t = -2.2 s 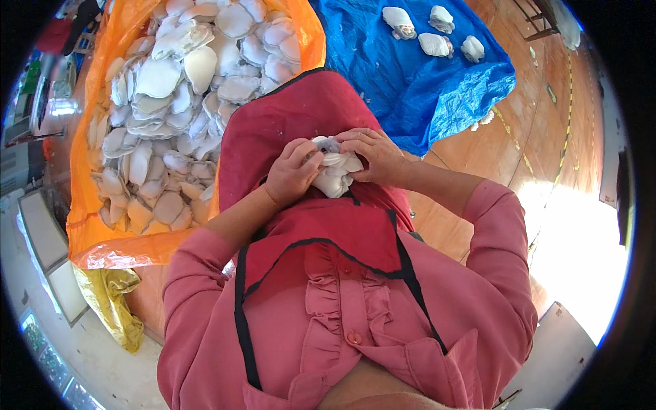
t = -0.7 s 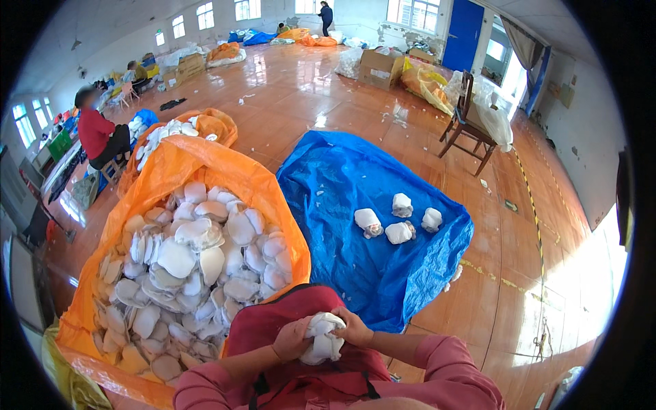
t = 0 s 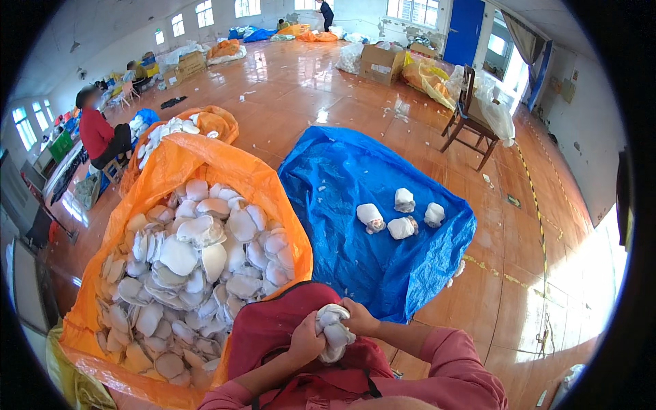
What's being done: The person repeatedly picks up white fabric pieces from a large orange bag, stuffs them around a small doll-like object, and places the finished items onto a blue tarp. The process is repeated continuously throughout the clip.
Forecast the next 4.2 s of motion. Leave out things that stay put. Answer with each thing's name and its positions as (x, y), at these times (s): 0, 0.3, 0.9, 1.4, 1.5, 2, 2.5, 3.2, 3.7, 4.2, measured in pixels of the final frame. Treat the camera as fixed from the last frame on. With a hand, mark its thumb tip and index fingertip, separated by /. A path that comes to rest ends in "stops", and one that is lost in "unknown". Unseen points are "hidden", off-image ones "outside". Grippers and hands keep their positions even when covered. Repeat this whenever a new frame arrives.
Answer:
left hand: (324, 330)/(319, 313) (320, 326)/(315, 319) (328, 323)/(321, 312) (326, 325)/(326, 317) (326, 327)/(327, 319) (326, 329)/(325, 323) (328, 333)/(326, 327) (333, 332)/(328, 326) (333, 320)/(330, 316) (328, 321)/(328, 315)
right hand: (335, 322)/(336, 308) (332, 325)/(333, 311) (332, 322)/(334, 309) (341, 330)/(340, 316) (350, 332)/(344, 318) (347, 335)/(345, 324) (342, 335)/(345, 325) (346, 333)/(345, 323) (343, 322)/(346, 315) (340, 320)/(345, 314)

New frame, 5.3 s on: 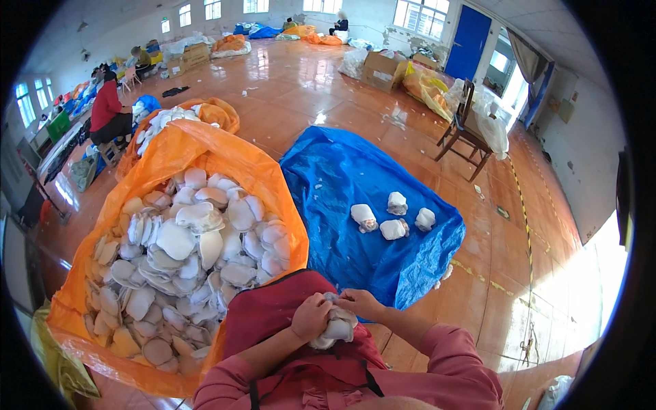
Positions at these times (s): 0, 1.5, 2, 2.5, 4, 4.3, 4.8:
small doll with white fabric body: (337, 322) (354, 332) (352, 333) (348, 331) (323, 326) (314, 324) (299, 323)
left hand: (328, 311)/(329, 307) (358, 321)/(356, 318) (354, 321)/(355, 314) (346, 324)/(350, 316) (327, 327)/(325, 318) (320, 319)/(318, 310) (303, 304)/(305, 304)
right hand: (335, 303)/(339, 303) (353, 308)/(357, 312) (358, 311)/(360, 309) (350, 311)/(353, 317) (336, 309)/(339, 316) (333, 316)/(326, 304) (312, 303)/(310, 301)

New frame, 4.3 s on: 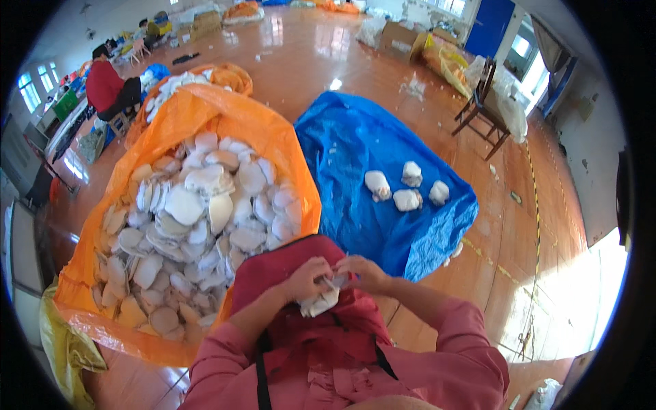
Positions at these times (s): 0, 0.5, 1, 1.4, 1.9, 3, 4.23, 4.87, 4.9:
small doll with white fabric body: (323, 294) (308, 292) (321, 297) (323, 298) (326, 295) (330, 292) (327, 296) (317, 287) (317, 287)
left hand: (329, 289)/(327, 281) (313, 273)/(315, 273) (329, 289)/(325, 276) (329, 287)/(329, 276) (331, 289)/(333, 274) (324, 294)/(325, 279) (312, 295)/(311, 289) (341, 312)/(337, 277) (340, 313)/(337, 277)
right hand: (342, 287)/(337, 274) (323, 273)/(320, 270) (330, 263)/(328, 266) (331, 264)/(328, 271) (333, 260)/(330, 267) (331, 278)/(332, 265) (335, 289)/(337, 272) (341, 304)/(345, 288) (342, 305)/(345, 288)

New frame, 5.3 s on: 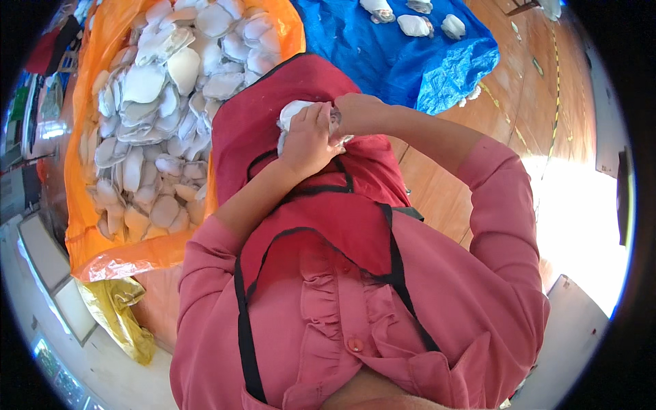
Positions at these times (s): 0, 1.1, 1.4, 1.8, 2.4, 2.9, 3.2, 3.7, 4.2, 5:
small doll with white fabric body: (305, 122) (320, 101) (325, 99) (327, 94) (328, 102) (323, 97) (320, 118) (325, 106) (331, 89) (333, 118)
left hand: (340, 147)/(331, 103) (329, 107)/(323, 92) (331, 104)/(329, 94) (326, 102)/(311, 92) (317, 107)/(317, 99) (335, 101)/(323, 98) (327, 100)/(330, 113) (327, 85)/(328, 93) (339, 90)/(319, 93) (328, 111)/(324, 93)
right hand: (339, 148)/(347, 123) (334, 107)/(338, 88) (341, 115)/(348, 95) (334, 101)/(343, 90) (342, 105)/(341, 98) (345, 91)/(333, 70) (342, 96)/(330, 82) (347, 75)/(334, 81) (346, 64)/(335, 74) (357, 105)/(340, 88)

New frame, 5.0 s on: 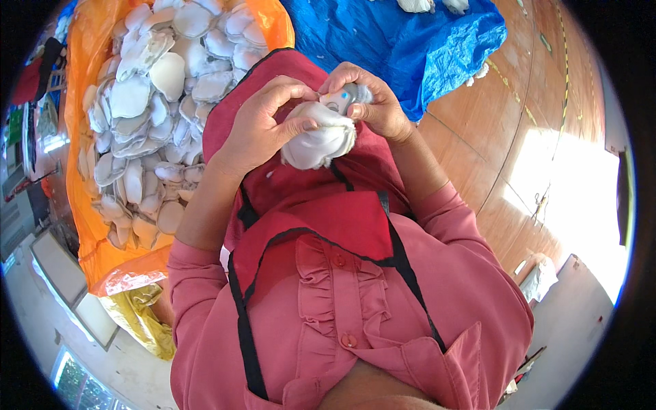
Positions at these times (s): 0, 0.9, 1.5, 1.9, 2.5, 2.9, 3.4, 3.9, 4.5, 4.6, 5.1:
left hand: (318, 122)/(312, 100) (316, 118)/(304, 105) (325, 124)/(307, 112) (325, 121)/(310, 121) (314, 116)/(304, 115) (317, 124)/(307, 112) (300, 115)/(294, 108) (296, 120)/(292, 110) (311, 129)/(304, 119) (309, 123)/(304, 113) (291, 120)/(284, 115)
right hand: (350, 116)/(330, 93) (332, 86)/(320, 76) (351, 90)/(325, 88) (345, 80)/(328, 76) (327, 69)/(320, 73) (318, 80)/(315, 76) (299, 80)/(302, 74) (313, 119)/(304, 85) (312, 109)/(314, 88) (310, 106)/(313, 86) (303, 115)/(293, 88)

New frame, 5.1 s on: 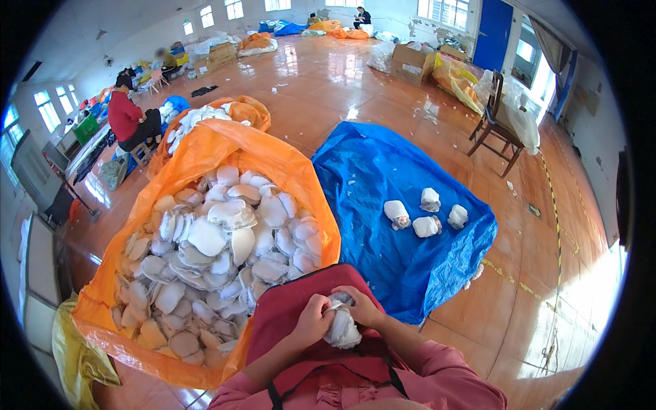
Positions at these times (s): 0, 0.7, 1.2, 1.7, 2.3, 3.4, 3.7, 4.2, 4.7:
small doll with white fabric body: (341, 321) (312, 342) (311, 342) (321, 344) (312, 353) (321, 341) (314, 335) (295, 347) (292, 349)
left hand: (330, 310)/(326, 305) (304, 327)/(300, 323) (304, 329)/(299, 323) (311, 335)/(308, 329) (308, 336)/(310, 333) (307, 337)/(305, 331) (299, 329)/(296, 324) (279, 341)/(274, 337) (282, 344)/(277, 341)
right hand: (337, 309)/(335, 290) (317, 329)/(314, 322) (321, 317)/(319, 319) (325, 315)/(321, 317) (324, 348)/(314, 335) (315, 325)/(314, 321) (309, 317)/(308, 312) (303, 340)/(284, 326) (292, 343)/(290, 328)

